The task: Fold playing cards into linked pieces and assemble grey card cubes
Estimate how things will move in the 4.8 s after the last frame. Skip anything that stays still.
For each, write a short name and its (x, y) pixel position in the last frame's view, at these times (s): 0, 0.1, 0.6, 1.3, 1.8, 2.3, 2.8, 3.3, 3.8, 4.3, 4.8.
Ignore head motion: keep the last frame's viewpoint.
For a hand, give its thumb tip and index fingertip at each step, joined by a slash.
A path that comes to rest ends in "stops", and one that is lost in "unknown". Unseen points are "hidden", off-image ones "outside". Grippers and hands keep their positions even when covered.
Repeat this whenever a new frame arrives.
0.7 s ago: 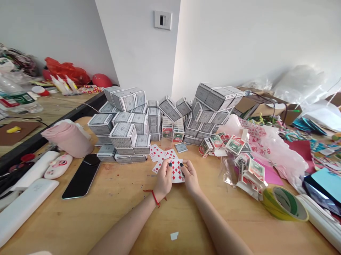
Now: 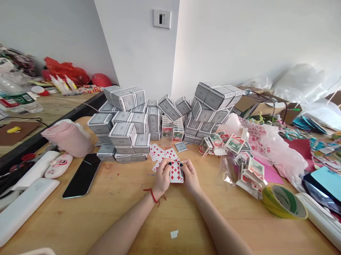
red diamond playing cards with grey backs: (176, 172) (176, 172) (174, 175) (175, 174) (176, 176) (173, 178) (179, 166) (175, 168) (172, 174) (173, 172) (173, 171)
left hand: (169, 166)/(173, 164) (169, 166)/(173, 166) (168, 168)/(172, 170) (174, 167)/(174, 172) (175, 166)/(173, 176) (172, 165)/(167, 173) (176, 166)/(172, 170) (171, 162)/(168, 167) (170, 163)/(171, 168) (167, 166)/(168, 170) (168, 165)/(171, 164)
right hand: (181, 165)/(181, 166) (180, 165)/(180, 166) (180, 165)/(178, 168) (179, 167)/(179, 169) (178, 168)/(178, 170) (178, 169)/(179, 172) (187, 163)/(187, 165) (181, 165)/(180, 166) (174, 172)/(174, 171) (176, 169)/(178, 167) (177, 168)/(178, 166)

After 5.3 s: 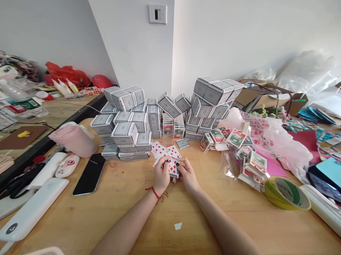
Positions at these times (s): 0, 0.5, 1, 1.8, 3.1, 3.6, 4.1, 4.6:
left hand: (169, 163)/(172, 161) (170, 163)/(171, 166) (174, 163)/(175, 162) (174, 163)/(176, 163) (175, 163)/(174, 168) (170, 158)/(173, 161) (173, 160)/(171, 168) (172, 162)/(169, 174)
right hand: (177, 165)/(177, 162) (177, 167)/(178, 166) (178, 166)/(177, 167) (176, 167)/(171, 167) (179, 173)/(176, 179) (177, 167)/(174, 169) (180, 163)/(180, 166) (181, 163)/(183, 175)

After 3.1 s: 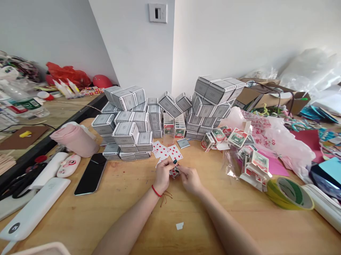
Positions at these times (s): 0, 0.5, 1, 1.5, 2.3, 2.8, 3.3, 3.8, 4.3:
red diamond playing cards with grey backs: (174, 170) (175, 167) (177, 166) (178, 170) (179, 161) (178, 163) (177, 162) (180, 165) (181, 166)
left hand: (177, 163)/(175, 168) (171, 157)/(175, 161) (174, 160)/(173, 168) (174, 161)/(171, 174) (172, 161)/(174, 153) (173, 160)/(172, 159) (171, 159)/(172, 156) (176, 162)/(178, 163) (178, 162)/(184, 165)
right hand: (180, 172)/(178, 179) (178, 167)/(176, 169) (182, 162)/(181, 165) (182, 163)/(184, 175) (186, 162)/(182, 168) (184, 162)/(181, 163) (185, 162)/(181, 158) stops

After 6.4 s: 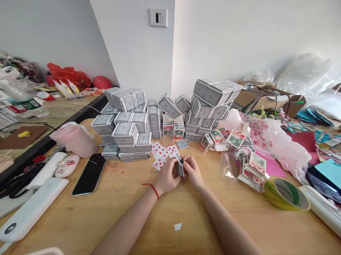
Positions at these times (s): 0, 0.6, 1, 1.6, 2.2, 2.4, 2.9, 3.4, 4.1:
left hand: (179, 176)/(182, 162) (182, 170)/(179, 153) (176, 168)/(177, 153) (176, 168)/(177, 153) (176, 170)/(179, 154) stops
right hand: (183, 161)/(185, 162) (183, 161)/(182, 152) (182, 163)/(181, 153) (180, 164)/(179, 155) stops

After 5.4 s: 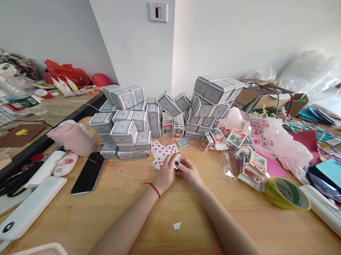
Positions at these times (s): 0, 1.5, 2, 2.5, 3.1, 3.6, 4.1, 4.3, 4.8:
red diamond playing cards with grey backs: (177, 162) (182, 167) (182, 173) (182, 171) (181, 161) (179, 162) (181, 160) (180, 160) (179, 162)
left hand: (174, 167)/(180, 154) (179, 176)/(187, 158) (185, 182)/(186, 165) (184, 180)/(185, 163) (179, 164)/(180, 156) (181, 168)/(181, 159) (180, 169)/(178, 155) (180, 170)/(178, 155) (177, 170)/(178, 156)
right hand: (178, 164)/(177, 159) (180, 168)/(178, 161) (184, 175)/(176, 165) (182, 172)/(177, 164) (179, 170)/(183, 153) (180, 169)/(185, 150) (185, 162)/(185, 151) (184, 163)/(181, 153) (184, 161)/(179, 155)

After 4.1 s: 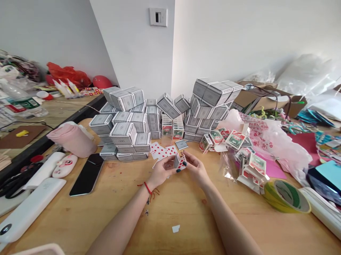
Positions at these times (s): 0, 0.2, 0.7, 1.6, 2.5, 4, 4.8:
left hand: (179, 171)/(177, 157) (179, 171)/(178, 157) (176, 172)/(177, 158) (173, 169)/(176, 157) stops
right hand: (184, 163)/(184, 152) (183, 165)/(180, 154) (183, 163)/(179, 157) (183, 164)/(180, 166) (181, 163)/(179, 168) (182, 162)/(179, 163) (184, 162)/(181, 164)

